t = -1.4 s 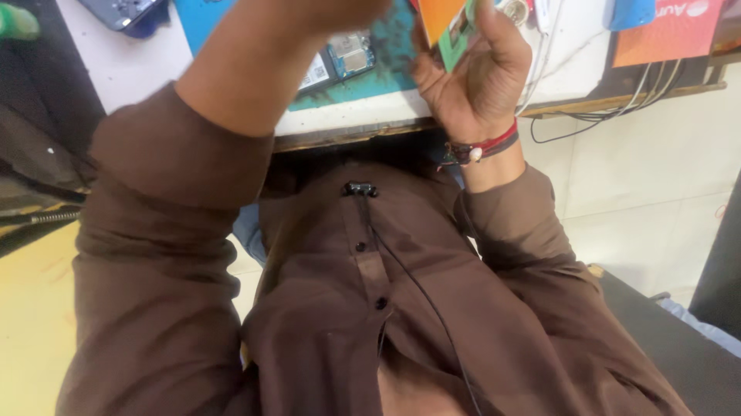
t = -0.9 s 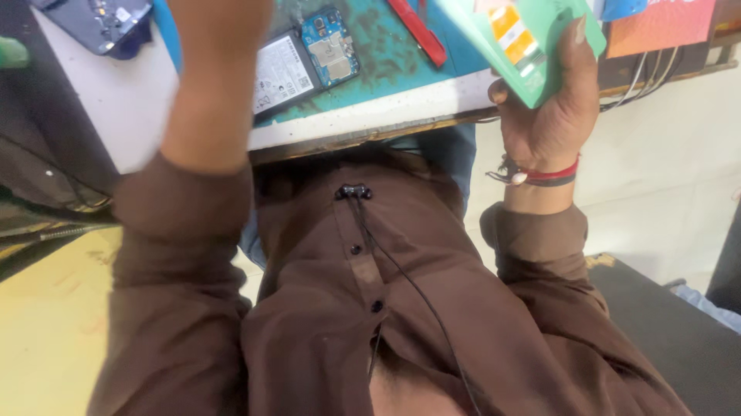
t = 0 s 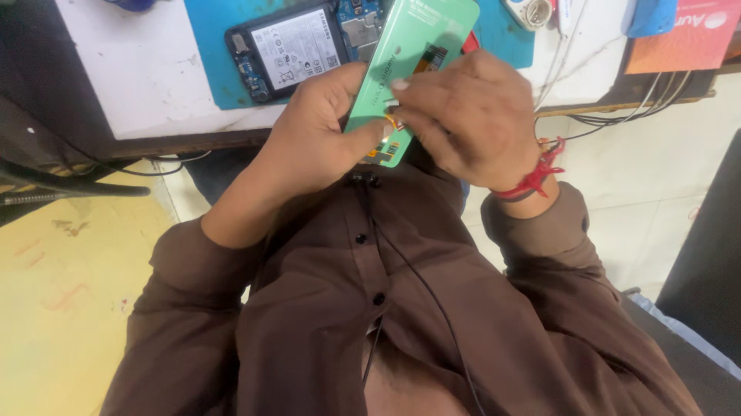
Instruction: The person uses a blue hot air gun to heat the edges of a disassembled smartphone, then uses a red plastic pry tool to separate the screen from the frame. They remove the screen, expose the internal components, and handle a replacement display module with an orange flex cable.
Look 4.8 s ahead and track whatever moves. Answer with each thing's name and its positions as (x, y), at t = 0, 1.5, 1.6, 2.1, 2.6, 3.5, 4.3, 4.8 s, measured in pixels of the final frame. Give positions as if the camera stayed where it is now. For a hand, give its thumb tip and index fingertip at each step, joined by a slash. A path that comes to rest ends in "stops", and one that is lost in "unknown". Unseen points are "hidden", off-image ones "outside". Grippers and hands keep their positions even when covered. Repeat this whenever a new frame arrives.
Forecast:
green display module with orange flex cable: (411, 67) (359, 70) (363, 72) (361, 61) (360, 60) (365, 58) (352, 69) (360, 62)
left hand: (388, 129)/(401, 100) (352, 94)/(361, 54) (358, 95)/(365, 60) (363, 96)/(360, 71) (359, 89)/(363, 68) (353, 87)/(364, 70) (339, 79)/(351, 60) (350, 83)/(364, 60)
right hand: (403, 110)/(404, 91) (509, 59)/(523, 51) (451, 93)/(465, 74) (385, 121)/(400, 109) (384, 122)/(399, 111) (381, 122)/(398, 121) (387, 135)/(382, 114) (384, 131)/(401, 87)

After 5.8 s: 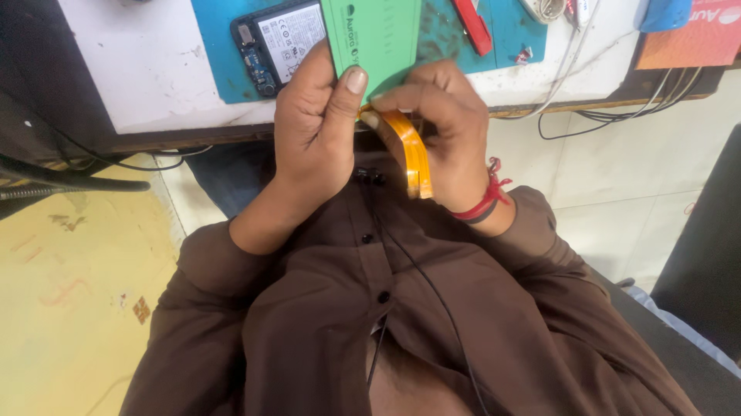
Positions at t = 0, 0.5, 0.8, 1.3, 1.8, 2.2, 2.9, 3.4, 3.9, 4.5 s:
green display module with orange flex cable: (373, 46) (396, 50) (389, 51) (372, 59) (487, 91) (600, 60) (588, 59) (596, 50) (516, 63) (504, 109)
black disassembled phone frame: (284, 40) (284, 40) (284, 40) (284, 40) (284, 40) (284, 40) (337, 37) (326, 26) (266, 57) (247, 43)
left hand: (356, 73)/(373, 46) (369, 82)/(383, 53) (367, 80)/(384, 56) (357, 70)/(380, 57) (408, 120)/(443, 120) (354, 84)/(320, 6) (349, 78)/(346, 32) (337, 48)/outside (162, 1)/outside (182, 37)/outside
right hand: (370, 120)/(384, 103) (396, 135)/(383, 127) (390, 126)/(401, 113) (421, 133)/(438, 80) (512, 159)/(441, 61) (644, 93)/(595, 10) (636, 84)/(599, 22) (653, 78)/(615, 23) (491, 114)/(538, 20) (444, 161)/(523, 58)

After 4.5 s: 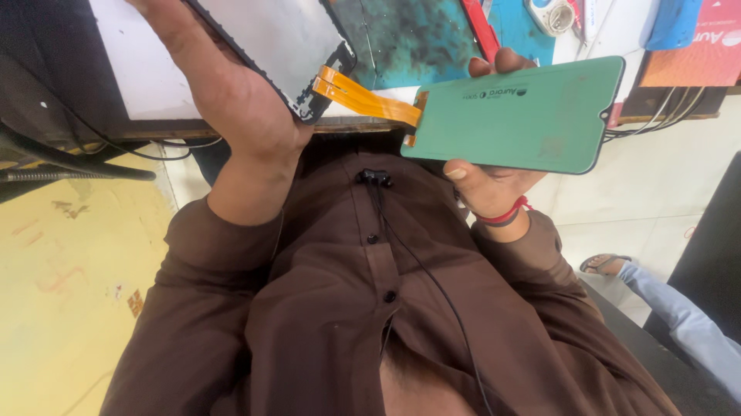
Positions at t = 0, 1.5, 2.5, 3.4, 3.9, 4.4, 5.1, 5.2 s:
green display module with orange flex cable: (513, 118) (513, 117) (475, 115) (445, 132) (445, 96) (446, 135) (432, 152) (435, 154)
black disassembled phone frame: (276, 44) (316, 51) (292, 50) (238, 45) (231, 38) (222, 43) (246, 64) (246, 64)
left hand: (208, 36)/outside (266, 60)/outside (273, 80)/(220, 1) (198, 77)/(222, 32) (150, 84)/(121, 20) (158, 84)/(186, 21) (234, 144)/(187, 28) (234, 142)/(199, 32)
right hand: (453, 166)/(532, 70) (437, 151)/(583, 79) (397, 147)/(521, 86) (385, 166)/(489, 97) (398, 156)/(478, 69) (383, 165)/(493, 100) (380, 172)/(475, 126) (381, 176)/(477, 124)

